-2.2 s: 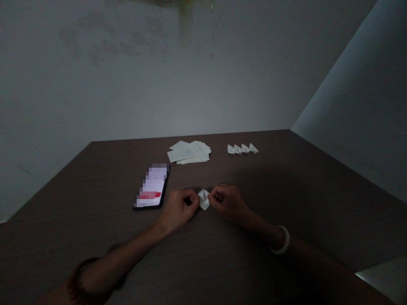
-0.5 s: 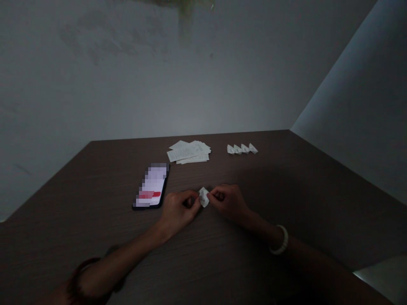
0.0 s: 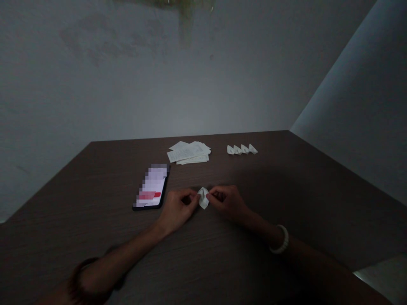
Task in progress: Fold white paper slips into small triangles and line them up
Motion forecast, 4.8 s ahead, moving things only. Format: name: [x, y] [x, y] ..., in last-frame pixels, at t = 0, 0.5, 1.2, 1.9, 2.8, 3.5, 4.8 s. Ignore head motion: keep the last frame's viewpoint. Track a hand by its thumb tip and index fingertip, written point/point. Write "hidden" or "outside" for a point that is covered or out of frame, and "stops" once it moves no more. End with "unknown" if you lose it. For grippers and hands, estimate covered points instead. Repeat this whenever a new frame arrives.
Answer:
small folded white paper boat: [203, 198] [204, 201] [201, 196] [201, 194] [202, 193] [222, 151] [222, 148]
left hand: [199, 195]/[200, 202] [201, 198]/[202, 203] [199, 193]/[196, 204] [195, 191]/[197, 186] [193, 188]/[194, 190] [192, 188]/[194, 188] [187, 192]/[193, 192]
right hand: [208, 197]/[209, 201] [207, 198]/[208, 204] [209, 201]/[209, 198] [212, 204]/[209, 204] [213, 200]/[212, 201] [227, 156]/[226, 157] [184, 159]/[183, 158]

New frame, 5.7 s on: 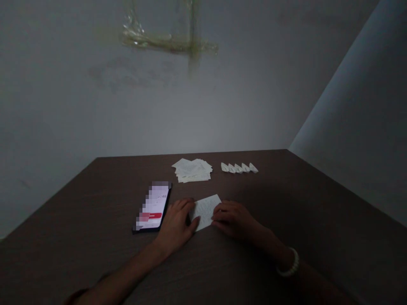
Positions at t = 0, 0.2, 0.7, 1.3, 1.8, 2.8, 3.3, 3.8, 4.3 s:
white printed paper slip: [205, 212] [208, 213] [209, 214] [210, 215] [210, 214] [210, 217] [213, 221] [211, 225] [213, 213]
left hand: [197, 217]/[197, 206] [197, 218]/[198, 207] [198, 218]/[198, 206] [197, 217]/[198, 204] [199, 220]/[199, 201] [199, 224]/[204, 211] [199, 227]/[205, 227] [200, 224]/[203, 216] [203, 210]/[201, 205]
right hand: [215, 223]/[214, 222] [221, 212]/[217, 205] [223, 214]/[217, 201] [223, 213]/[216, 201] [223, 213]/[216, 200] [223, 213]/[216, 199] [222, 220]/[217, 213] [220, 226]/[219, 220] [216, 210]/[214, 213]

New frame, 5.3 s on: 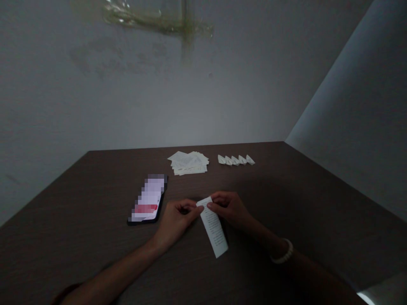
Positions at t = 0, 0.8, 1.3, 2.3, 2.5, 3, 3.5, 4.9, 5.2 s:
left hand: [204, 208]/[202, 211] [204, 208]/[203, 210] [203, 207]/[202, 210] [204, 208]/[203, 211] [203, 208]/[202, 212] [204, 209]/[203, 214] [204, 211]/[204, 216] [207, 213]/[207, 222] [207, 213]/[207, 224]
right hand: [208, 207]/[207, 204] [208, 208]/[207, 204] [208, 207]/[208, 204] [207, 207]/[208, 204] [207, 208]/[208, 204] [210, 202]/[209, 206] [210, 203]/[210, 208] [211, 198]/[210, 203] [210, 199]/[209, 205]

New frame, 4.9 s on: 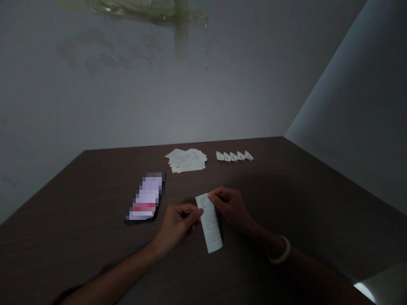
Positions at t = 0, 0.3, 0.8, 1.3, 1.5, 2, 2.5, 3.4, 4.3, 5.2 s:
white printed paper slip: [209, 221] [209, 223] [207, 218] [205, 214] [206, 212] [204, 210] [201, 207] [198, 203] [197, 198] [196, 196]
left hand: [205, 210]/[206, 219] [205, 210]/[205, 221] [201, 206]/[202, 215] [200, 204]/[199, 211] [203, 207]/[202, 213] [201, 206]/[199, 212] [199, 203]/[198, 207] [197, 201]/[197, 210] [197, 201]/[196, 211] [195, 199]/[196, 208]
right hand: [209, 196]/[208, 201] [208, 197]/[208, 202] [207, 201]/[207, 206] [206, 203]/[205, 207] [207, 201]/[206, 205] [206, 203]/[205, 209] [204, 205]/[203, 207] [204, 206]/[203, 211] [204, 207]/[203, 211] [203, 213]/[201, 202]

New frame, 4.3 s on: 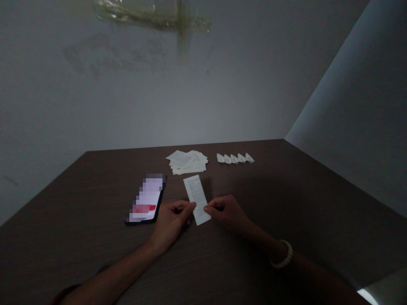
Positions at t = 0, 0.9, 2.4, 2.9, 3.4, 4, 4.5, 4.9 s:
white printed paper slip: [197, 200] [196, 198] [215, 190] stops
left hand: [197, 203]/[196, 213] [195, 200]/[196, 210] [197, 219]/[205, 201] stops
right hand: [204, 209]/[203, 213] [203, 215]/[201, 204] [219, 206]/[214, 199] [221, 207]/[209, 200] [220, 207]/[206, 200] [219, 210]/[205, 201] [229, 206]/[215, 198] [242, 200]/[228, 193]

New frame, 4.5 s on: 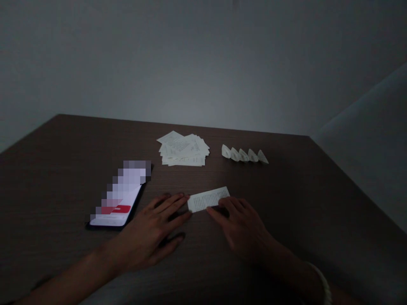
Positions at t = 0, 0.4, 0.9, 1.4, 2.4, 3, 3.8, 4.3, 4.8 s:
white printed paper slip: [209, 199] [209, 199] [209, 200] [204, 202] [198, 205] [193, 229] [192, 228] [194, 221] [190, 220]
left hand: [180, 236]/[196, 216] [180, 235]/[196, 214] [180, 236]/[194, 216] [179, 225]/[183, 216] [175, 225]/[185, 223] [177, 241]/[190, 233] [177, 244]/[189, 235] [178, 219]/[174, 206] [176, 217]/[176, 216]
right hand: [223, 222]/[208, 209] [242, 217]/[225, 204] [240, 206]/[232, 197] [221, 206]/[215, 194] [218, 205]/[210, 206] [216, 219]/[206, 224] [203, 214]/[201, 200] [207, 209]/[211, 192] [204, 215]/[211, 192]

